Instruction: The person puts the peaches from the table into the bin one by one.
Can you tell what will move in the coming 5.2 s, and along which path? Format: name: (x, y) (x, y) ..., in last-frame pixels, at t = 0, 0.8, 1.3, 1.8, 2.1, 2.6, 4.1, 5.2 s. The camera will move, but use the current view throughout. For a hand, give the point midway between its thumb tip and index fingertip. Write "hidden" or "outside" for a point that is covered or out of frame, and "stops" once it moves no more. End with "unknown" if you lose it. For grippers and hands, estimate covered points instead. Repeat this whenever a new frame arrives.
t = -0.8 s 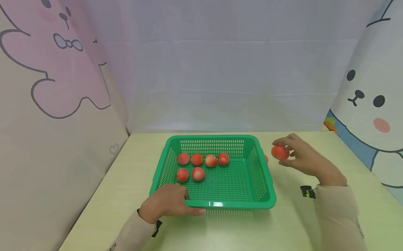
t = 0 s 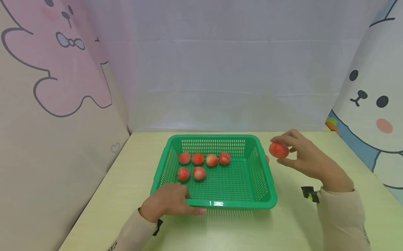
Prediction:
red peach: (278, 149) (276, 150) (270, 152) (263, 156) (259, 158) (257, 158) (226, 147) (208, 156)
right hand: (274, 153) (271, 154) (266, 156) (259, 160) (256, 161) (255, 161) (223, 151) (206, 159)

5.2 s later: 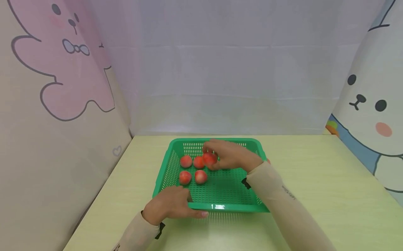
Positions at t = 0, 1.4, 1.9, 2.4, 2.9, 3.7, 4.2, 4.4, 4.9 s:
red peach: (210, 159) (216, 173) (216, 175) stops
right hand: (208, 161) (215, 174) (216, 175) (213, 173) (224, 153) (276, 142) (262, 160) (261, 164) (263, 166)

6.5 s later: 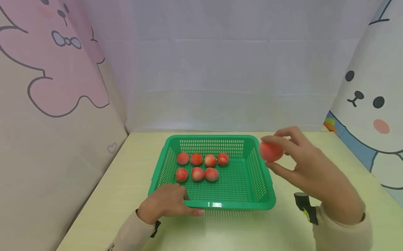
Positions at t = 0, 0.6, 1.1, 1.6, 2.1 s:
pinkish-red peach: (271, 150) (259, 153) (230, 138) (222, 150) hidden
right hand: (263, 154) (253, 157) (226, 143) (221, 151) unknown

